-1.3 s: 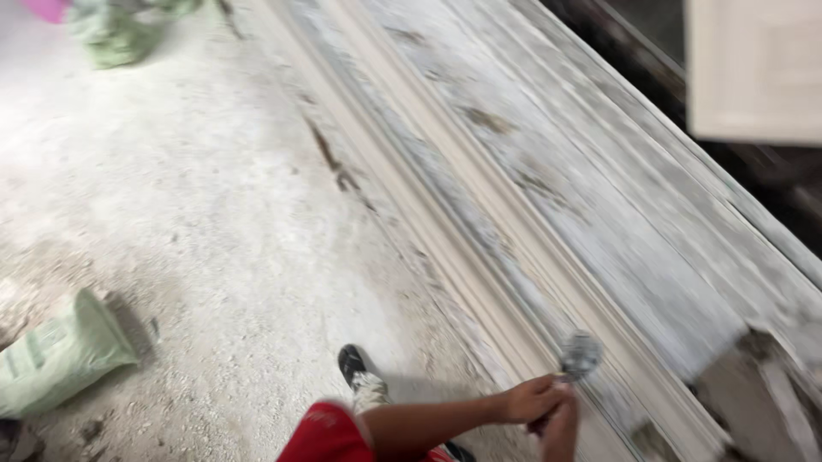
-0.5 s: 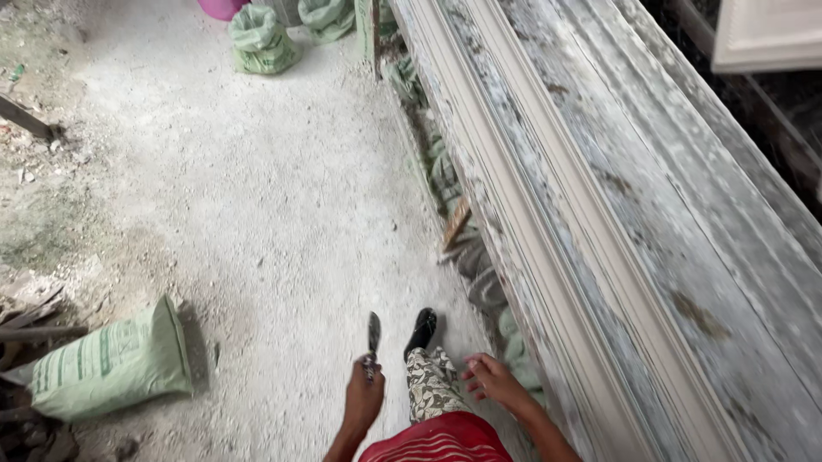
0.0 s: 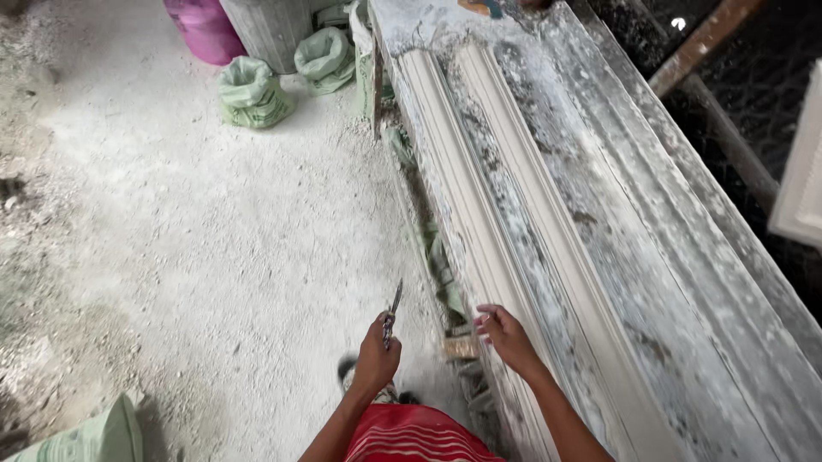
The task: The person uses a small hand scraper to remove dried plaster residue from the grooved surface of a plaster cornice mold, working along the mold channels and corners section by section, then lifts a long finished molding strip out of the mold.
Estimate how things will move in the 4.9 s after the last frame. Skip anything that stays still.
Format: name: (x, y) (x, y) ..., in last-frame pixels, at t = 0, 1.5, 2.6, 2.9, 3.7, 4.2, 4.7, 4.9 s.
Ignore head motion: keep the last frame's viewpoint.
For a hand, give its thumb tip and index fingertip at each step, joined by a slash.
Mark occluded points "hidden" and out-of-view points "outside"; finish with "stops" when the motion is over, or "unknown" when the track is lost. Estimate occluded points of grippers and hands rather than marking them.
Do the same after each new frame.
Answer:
small metal hand scraper: (392, 314) (413, 105) (411, 124) (409, 113) (416, 142) (434, 168) (463, 251) (451, 224)
left hand: (394, 338)/(385, 311) (413, 115)/(409, 101) (396, 118)/(405, 127) (393, 103)/(404, 113) (399, 136)/(415, 145) (421, 161)/(436, 174) (446, 248)/(454, 253) (436, 217)/(452, 232)
right hand: (485, 314)/(475, 306) (456, 186)/(463, 171) (444, 226)/(465, 219) (435, 247)/(463, 251) (441, 246)/(472, 253) (433, 314)/(464, 333) (482, 361)/(516, 391) (488, 365)/(525, 398)

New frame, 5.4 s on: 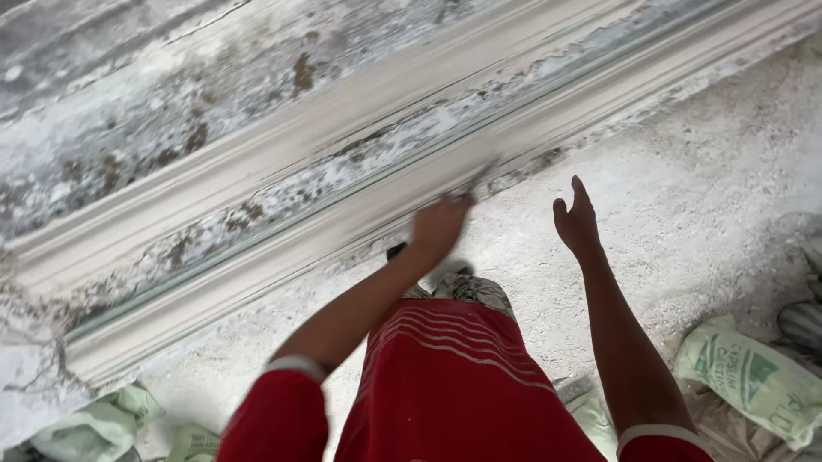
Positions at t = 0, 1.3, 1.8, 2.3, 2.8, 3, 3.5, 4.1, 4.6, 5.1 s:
small metal hand scraper: (470, 187) (750, 54) (727, 65) (672, 83) (777, 26) outside outside outside outside (694, 150)
left hand: (463, 207)/(472, 194) (743, 76)/(738, 65) (715, 92)/(717, 73) (687, 93)/(670, 88) (789, 37)/(775, 29) outside outside outside outside (713, 155)/(687, 158)
right hand: (555, 193)/(575, 165) (777, 78)/(799, 46) outside outside outside outside outside outside outside (736, 113)/(722, 117)

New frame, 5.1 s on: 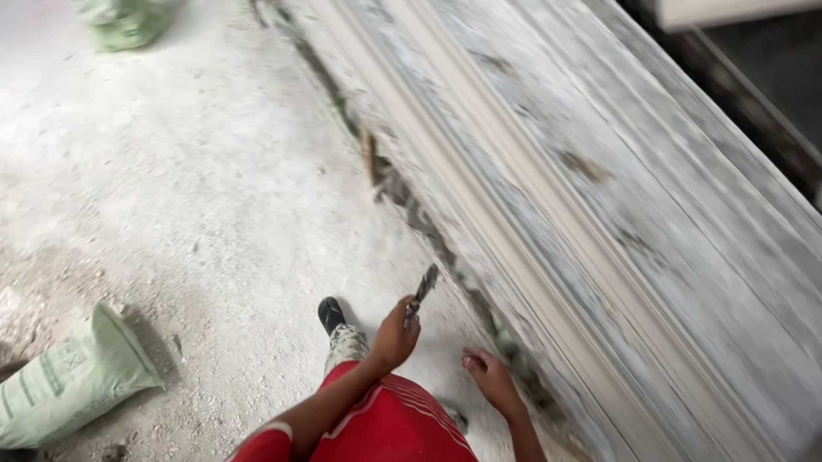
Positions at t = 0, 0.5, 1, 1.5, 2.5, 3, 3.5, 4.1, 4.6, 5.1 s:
small metal hand scraper: (419, 296) (225, 201) (258, 86) outside outside outside outside outside (400, 16) (526, 178)
left hand: (416, 316)/(411, 292) (224, 208)/(233, 216) (257, 91)/(270, 108) outside outside outside outside outside (396, 14)/(410, 24) (535, 186)/(532, 187)
right hand: (463, 353)/(462, 358) (322, 221)/(336, 239) (260, 118)/(268, 88) outside outside outside outside (377, 75)/(396, 83) (379, 99)/(398, 102) (393, 120)/(417, 119)

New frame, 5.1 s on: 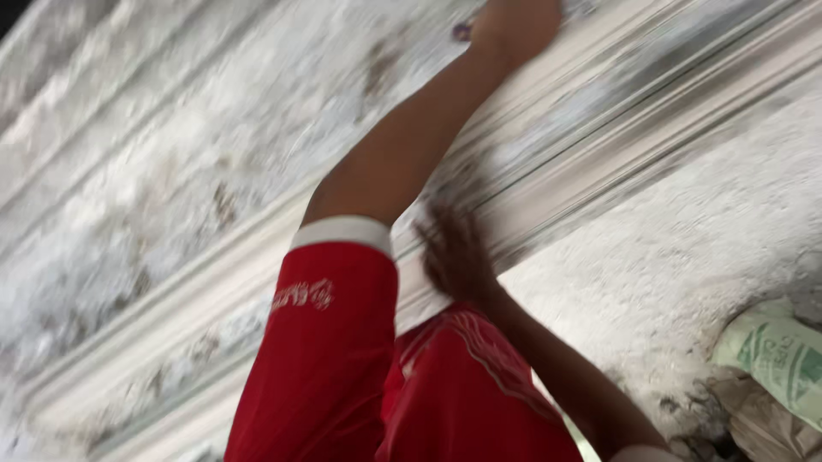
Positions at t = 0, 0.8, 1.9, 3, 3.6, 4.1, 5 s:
small metal hand scraper: (533, 15) outside outside (446, 331) (195, 381) (127, 347) (113, 364)
left hand: outside/(549, 4) outside outside (465, 325)/(441, 340) (218, 371)/(193, 385) (153, 334)/(140, 343) (139, 348)/(126, 357)
right hand: (431, 244)/(427, 210) outside outside (415, 164)/(405, 162) (231, 274)/(198, 257) (235, 263)/(210, 235) (230, 271)/(200, 246)

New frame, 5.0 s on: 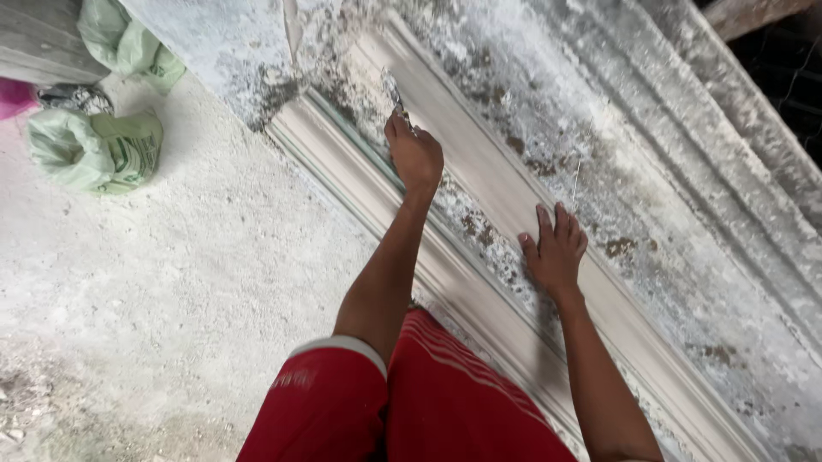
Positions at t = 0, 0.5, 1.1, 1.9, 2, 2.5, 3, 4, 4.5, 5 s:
small metal hand scraper: (397, 103) (393, 96) (396, 101) (380, 94) (360, 75) (374, 135) (387, 118) (398, 127) (417, 145) (410, 142)
left hand: (422, 134)/(402, 113) (418, 124)/(396, 105) (408, 107)/(381, 87) (386, 97)/(367, 72) (386, 92)/(368, 70) (373, 154)/(368, 136) (347, 136)/(374, 123) (374, 131)/(381, 123) (380, 137)/(401, 137) (387, 151)/(409, 151)
right hand: (520, 233)/(540, 203) (518, 229)/(538, 199) (518, 231)/(538, 199) (518, 230)/(537, 199) (518, 230)/(537, 199) (514, 225)/(532, 196) (524, 238)/(551, 219) (491, 307)/(524, 312) (488, 306)/(522, 311) (484, 307)/(517, 312)

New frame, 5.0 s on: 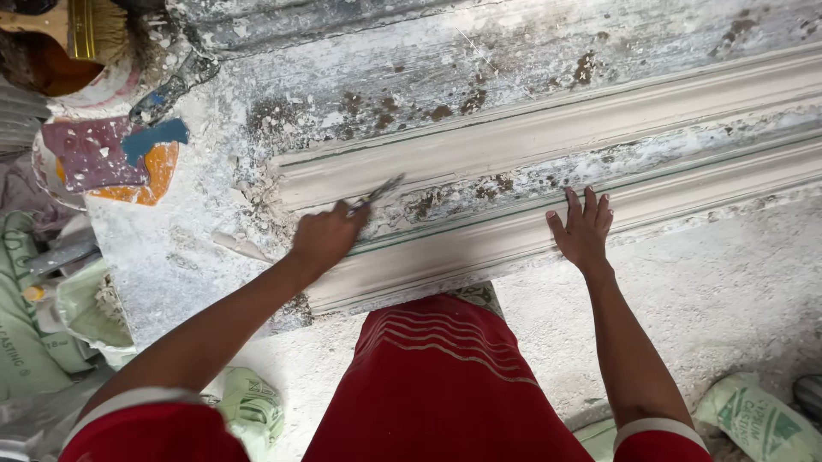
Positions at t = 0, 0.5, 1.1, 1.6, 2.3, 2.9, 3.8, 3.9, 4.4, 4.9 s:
small metal hand scraper: (372, 196) (450, 176) (602, 141) (599, 130) (718, 115) (715, 109) outside outside outside (814, 93)
left hand: (369, 220)/(379, 201) (431, 197)/(444, 186) (583, 163)/(582, 151) (589, 160)/(583, 144) (706, 135)/(688, 141) (709, 135)/(704, 121) outside outside outside (819, 111)/(811, 104)
right hand: (546, 213)/(568, 186) (542, 216)/(564, 187) (569, 220)/(581, 190) (699, 168)/(722, 142) (701, 172)/(725, 144) (751, 179)/(765, 153) outside outside outside outside

